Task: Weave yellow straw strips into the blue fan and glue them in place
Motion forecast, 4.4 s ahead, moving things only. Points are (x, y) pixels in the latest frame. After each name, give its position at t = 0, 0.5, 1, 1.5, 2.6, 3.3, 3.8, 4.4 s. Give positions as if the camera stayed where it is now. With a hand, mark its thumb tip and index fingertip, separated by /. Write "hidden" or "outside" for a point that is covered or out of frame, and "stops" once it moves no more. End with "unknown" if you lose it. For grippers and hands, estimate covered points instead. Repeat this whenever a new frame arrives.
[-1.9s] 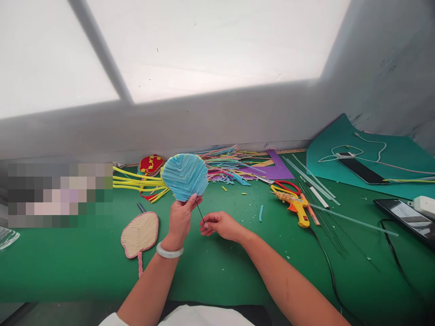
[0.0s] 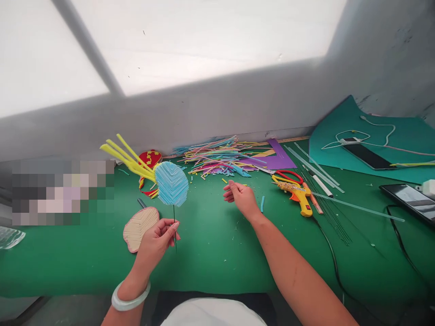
blue and yellow woven fan: (171, 184) (197, 204) (202, 206) stops
bunch of multicolored strips: (219, 156) (219, 156) (219, 156) (219, 156) (219, 156) (213, 146) (215, 155) (209, 144)
left hand: (181, 223)/(179, 225) (204, 237)/(197, 246) (198, 213)/(200, 206) (206, 214)/(204, 198) (206, 223)/(205, 205) (208, 227)/(205, 208) stops
right hand: (229, 179)/(225, 191) (265, 169)/(258, 172) (199, 218)/(198, 201) (202, 219)/(198, 203) (210, 158)/(209, 152) (213, 137)/(213, 137) (216, 154)/(214, 147) (215, 141)/(215, 138)

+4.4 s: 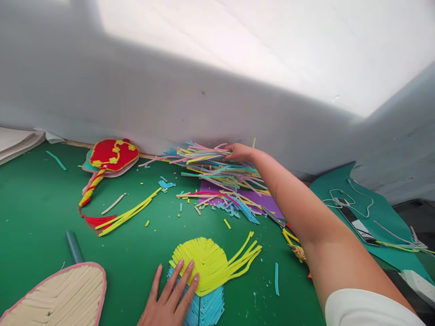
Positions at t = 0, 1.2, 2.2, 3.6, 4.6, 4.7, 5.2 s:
long yellow strip: hidden hidden hidden (121, 304) (170, 309) (178, 319) (208, 287)
bunch of multicolored strips: (211, 158) (213, 173) (219, 178) stops
left hand: (198, 320)/(202, 278) (199, 322)/(203, 279) (192, 310)/(200, 277) (186, 308)/(186, 280) outside/(191, 307) outside/(197, 310) (172, 303)/(176, 283)
right hand: (223, 160)/(223, 155) (235, 152)/(236, 154) (245, 165)/(246, 162) (205, 306)/(198, 302) (221, 280)/(216, 256) (212, 321)/(203, 292) (253, 276)/(241, 295)

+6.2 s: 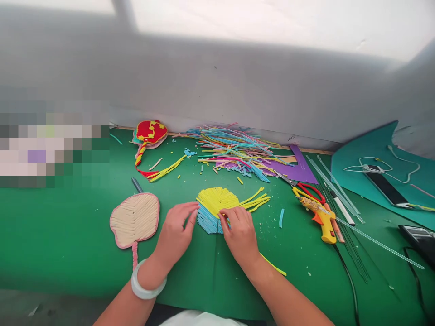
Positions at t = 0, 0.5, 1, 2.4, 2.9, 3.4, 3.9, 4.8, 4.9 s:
long yellow strip: (239, 233) (236, 233) (237, 234) hidden (239, 233) (239, 229) (239, 217) (234, 214) (234, 213)
left hand: (196, 213)/(201, 208) (203, 227)/(208, 216) (210, 233)/(213, 216) (212, 234)/(214, 216) stops
right hand: (222, 214)/(220, 216) (216, 216)/(214, 220) (216, 217)/(216, 222) (223, 221)/(223, 222) (227, 222)/(223, 222) (226, 220)/(221, 222) (226, 217)/(222, 219) (227, 216)/(223, 218) (233, 216)/(230, 216)

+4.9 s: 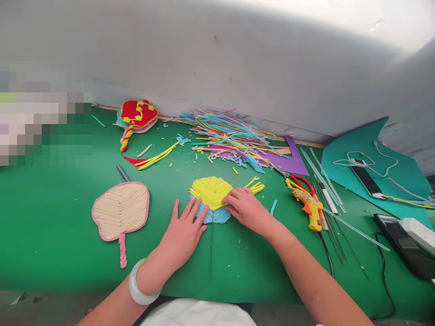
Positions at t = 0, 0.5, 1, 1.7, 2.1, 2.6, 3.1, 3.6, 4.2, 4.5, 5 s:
left hand: (206, 223)/(209, 209) (205, 224)/(213, 210) (204, 224)/(213, 211) (203, 224)/(213, 210) (203, 222)/(202, 204) (202, 218)/(198, 201) (193, 198)/(190, 185) (194, 202)/(193, 186) stops
right hand: (227, 206)/(224, 207) (238, 202)/(236, 204) (237, 203)/(237, 204) (218, 219)/(214, 196) (210, 229)/(208, 201) (209, 229)/(208, 202) (208, 230)/(205, 204) stops

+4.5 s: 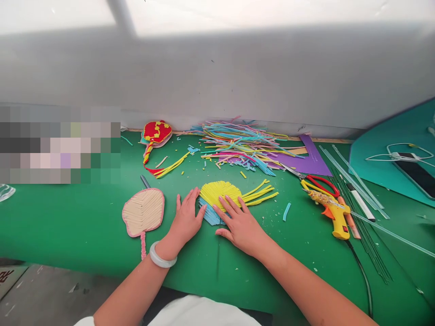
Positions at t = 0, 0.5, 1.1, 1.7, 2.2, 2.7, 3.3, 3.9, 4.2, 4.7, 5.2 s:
left hand: (204, 205)/(200, 188) (204, 205)/(201, 189) (195, 203)/(197, 194) (200, 205)/(200, 193) (200, 204)/(201, 192) (205, 208)/(205, 196) (207, 208)/(204, 196) (206, 209)/(205, 196) (206, 209)/(204, 196) (206, 209)/(204, 194) (205, 208)/(202, 190)

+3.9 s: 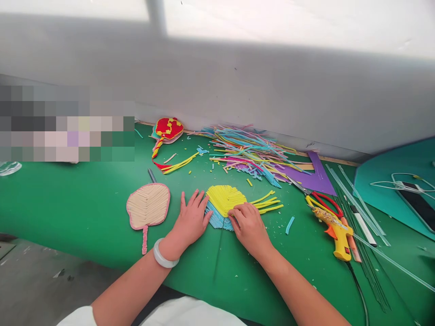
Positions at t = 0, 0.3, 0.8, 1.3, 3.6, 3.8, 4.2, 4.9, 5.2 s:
yellow hot glue gun: (336, 230) (336, 230) (336, 230) (336, 230) (333, 227) (340, 228) (337, 209) (244, 196) (237, 198)
left hand: (210, 211)/(211, 198) (210, 211)/(210, 197) (211, 211)/(210, 196) (210, 210)/(209, 192) (214, 213)/(213, 199) (213, 213)/(212, 199) (210, 224)/(213, 211) (209, 215)/(215, 203) (209, 214)/(214, 205)
right hand: (231, 214)/(229, 215) (229, 215)/(228, 218) (228, 214)/(227, 217) (227, 214)/(227, 217) (326, 234)/(336, 244) (332, 238)/(342, 245) (316, 211)/(316, 211) (227, 188)/(230, 199) (220, 188)/(224, 199)

